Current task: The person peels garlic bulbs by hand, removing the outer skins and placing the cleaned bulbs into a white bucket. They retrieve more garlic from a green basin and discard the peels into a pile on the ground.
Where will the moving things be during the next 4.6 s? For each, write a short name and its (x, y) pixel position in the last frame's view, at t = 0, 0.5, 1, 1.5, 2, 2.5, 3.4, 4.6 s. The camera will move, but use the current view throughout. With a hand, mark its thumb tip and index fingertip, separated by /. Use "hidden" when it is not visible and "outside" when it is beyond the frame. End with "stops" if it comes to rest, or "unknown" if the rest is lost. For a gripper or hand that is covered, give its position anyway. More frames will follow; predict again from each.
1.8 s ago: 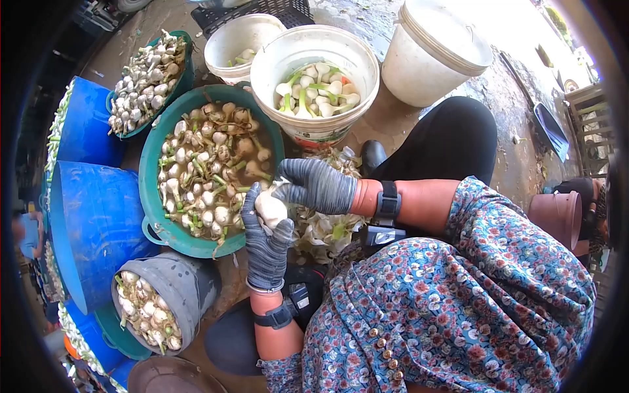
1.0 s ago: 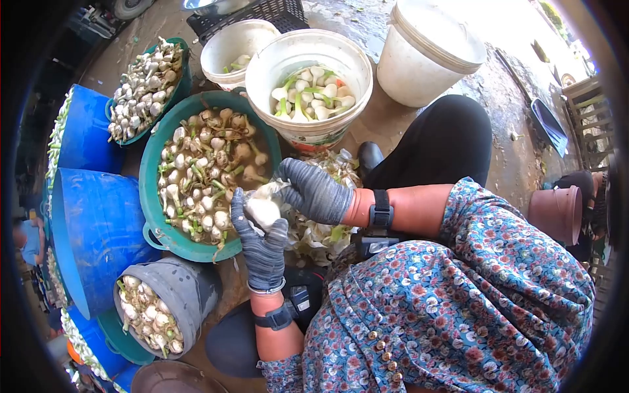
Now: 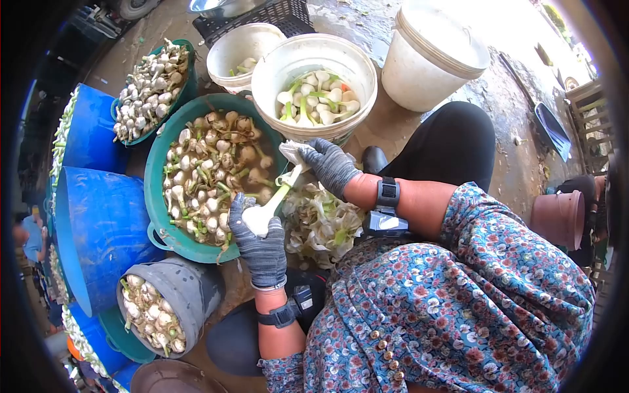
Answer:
garlic bulb with stalk: (259, 218) (259, 214) (422, 7) hidden hidden hidden hidden hidden
garlic bulb with stalk: hidden hidden hidden hidden (234, 200) (259, 201) (255, 211) (277, 220)
left hand: (269, 222)/(241, 198) (250, 212)/(242, 195) (235, 212)/(237, 197) (209, 238)/(207, 225) (230, 221)/(240, 215) (261, 208)/(247, 203) (243, 224)/(239, 207) (290, 229)/(265, 197)
right hand: (299, 150)/(299, 155) (294, 205)/(276, 180) (397, 10)/(384, 12) (246, 177)/(258, 178) (246, 200)/(242, 189) (275, 188)/(274, 182) (262, 193)/(261, 174) (281, 204)/(282, 197)

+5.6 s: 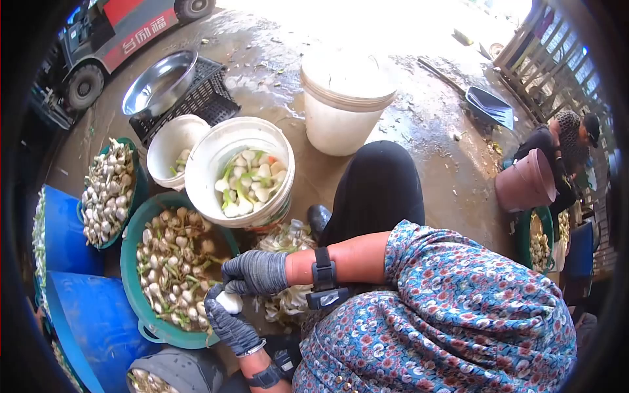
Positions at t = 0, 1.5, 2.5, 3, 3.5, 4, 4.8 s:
garlic bulb with stalk: (229, 302) (215, 293) (216, 301) (229, 302) (228, 300) (231, 296) (209, 183)
left hand: (207, 301)/(217, 286) (211, 297)/(210, 285) (210, 310)/(212, 296) (225, 302)/(229, 286) (240, 308)/(218, 285) (235, 306)/(216, 286) (192, 316)/(185, 305)
right hand: (233, 291)/(231, 282) (222, 307)/(204, 289) (237, 257)/(241, 253) (237, 294)/(233, 285) (234, 290)/(237, 286) (230, 277)/(237, 271) (212, 191)/(213, 175)

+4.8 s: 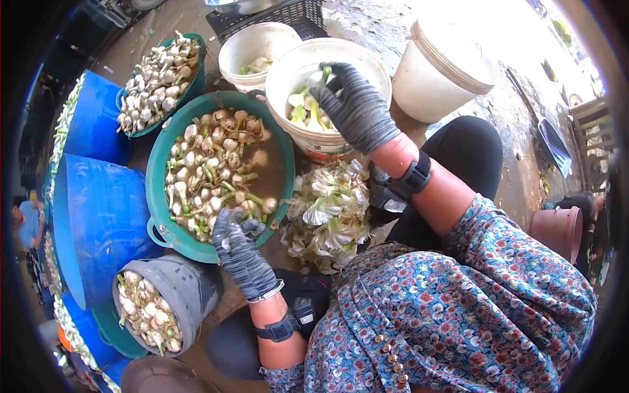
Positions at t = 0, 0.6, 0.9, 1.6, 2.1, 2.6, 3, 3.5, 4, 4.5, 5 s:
garlic bulb with stalk: hidden (262, 207) (254, 201) (273, 203) (252, 216) (263, 212) (263, 223) (281, 229) (281, 224) (258, 227) (361, 29)
left hand: (230, 224)/(225, 210) (215, 232)/(212, 222) (247, 220)/(238, 212) (275, 212)/(257, 202) (249, 231)/(239, 207) (264, 223)/(248, 207) (253, 232)/(251, 203) (293, 240)/(268, 201) (295, 240)/(264, 202) (265, 232)/(253, 208) (267, 212)/(244, 194)
right hand: (318, 90)/(324, 74) (268, 215)/(257, 206) (257, 224)/(240, 198) (293, 194)/(294, 189) (303, 159)/(308, 158) (284, 201)/(284, 195) (286, 195)/(278, 185) (288, 211)/(287, 204) (287, 209)/(286, 202) (307, 194)/(314, 188) (361, 77)/(354, 66)

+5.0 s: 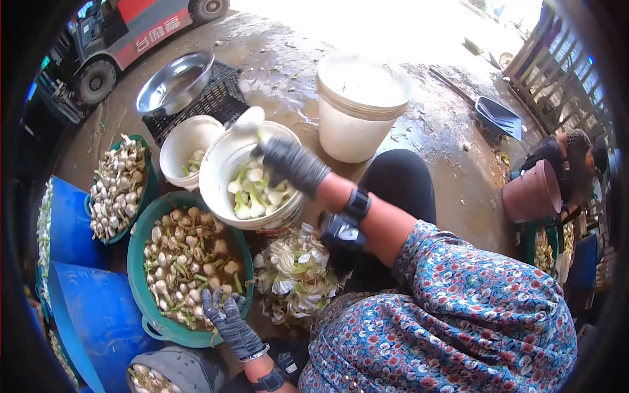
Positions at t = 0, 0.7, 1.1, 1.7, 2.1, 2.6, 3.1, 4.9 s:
garlic bulb with stalk: hidden hidden (220, 274) (230, 294) (234, 295) (230, 303) (243, 312) (235, 141)
left hand: (227, 299)/(206, 288) (209, 315)/(202, 306) (215, 306)/(204, 301) (235, 296)/(219, 290) (235, 303)/(219, 290) (228, 308)/(220, 292) (251, 314)/(233, 294) (204, 307)/(213, 293)
right hand: (261, 168)/(255, 158) (209, 259)/(213, 249) (218, 274)/(211, 266) (236, 284)/(233, 278) (237, 273)/(241, 269) (234, 285)/(219, 276) (253, 304)/(249, 298) (253, 182)/(247, 171)

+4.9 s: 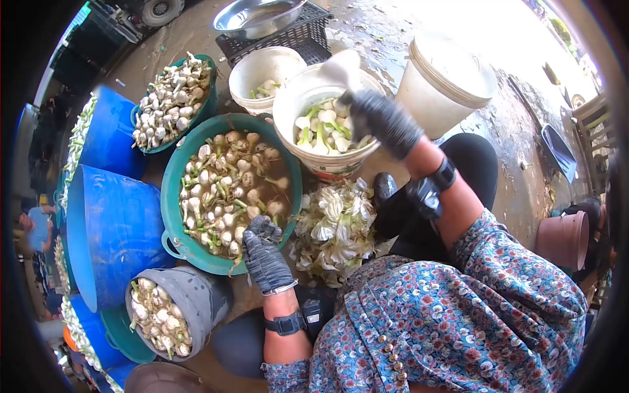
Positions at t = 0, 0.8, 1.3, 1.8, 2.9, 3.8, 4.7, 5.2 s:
garlic bulb with stalk: hidden hidden (266, 220) (280, 218) (280, 226) (277, 233) (288, 251) (291, 236)
left hand: (245, 231)/(258, 218) (247, 238)/(247, 228) (263, 224)/(259, 213) (284, 228)/(272, 215) (280, 233)/(267, 217) (282, 239)/(269, 220) (256, 242)/(272, 221) (299, 237)/(286, 222)
right hand: (351, 113)/(343, 103) (274, 205)/(272, 193) (274, 209)/(267, 202) (295, 212)/(295, 206) (294, 200)/(297, 195) (295, 200)/(300, 206) (295, 242)/(296, 232) (298, 225)/(302, 219)

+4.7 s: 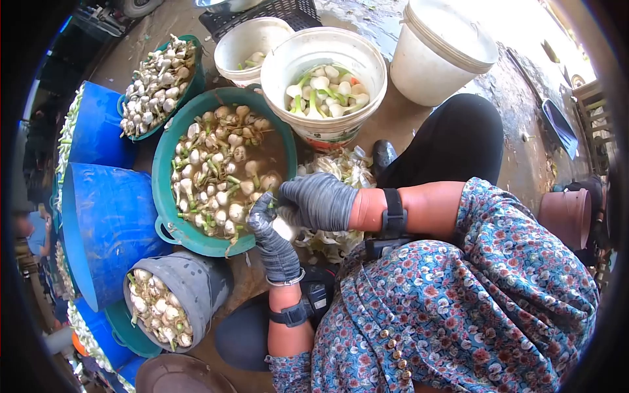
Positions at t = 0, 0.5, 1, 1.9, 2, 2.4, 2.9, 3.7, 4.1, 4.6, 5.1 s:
garlic bulb with stalk: (283, 225) (286, 208) (286, 201) hidden hidden hidden hidden hidden hidden hidden hidden
garlic bulb with stalk: hidden hidden hidden hidden hidden hidden (253, 195) (271, 199) (270, 201) (279, 203) (284, 205)
left hand: (247, 217)/(265, 195) (294, 209)/(279, 194) (288, 210)/(277, 190) (250, 209)/(239, 199) (244, 212)/(233, 201) (237, 216)/(231, 207) (249, 203)/(255, 194) (272, 205)/(260, 197) (266, 208)/(256, 192) (285, 206)/(264, 179) (295, 207)/(274, 180)
right hand: (290, 215)/(291, 204) (293, 195)/(296, 189) (302, 174)/(305, 181) (320, 35)/(309, 42) (235, 125)/(246, 140) (243, 190)/(259, 185) (266, 188)/(255, 182) (293, 195)/(294, 186) (293, 164)/(300, 168) (295, 199)/(292, 188) (301, 200)/(299, 188)

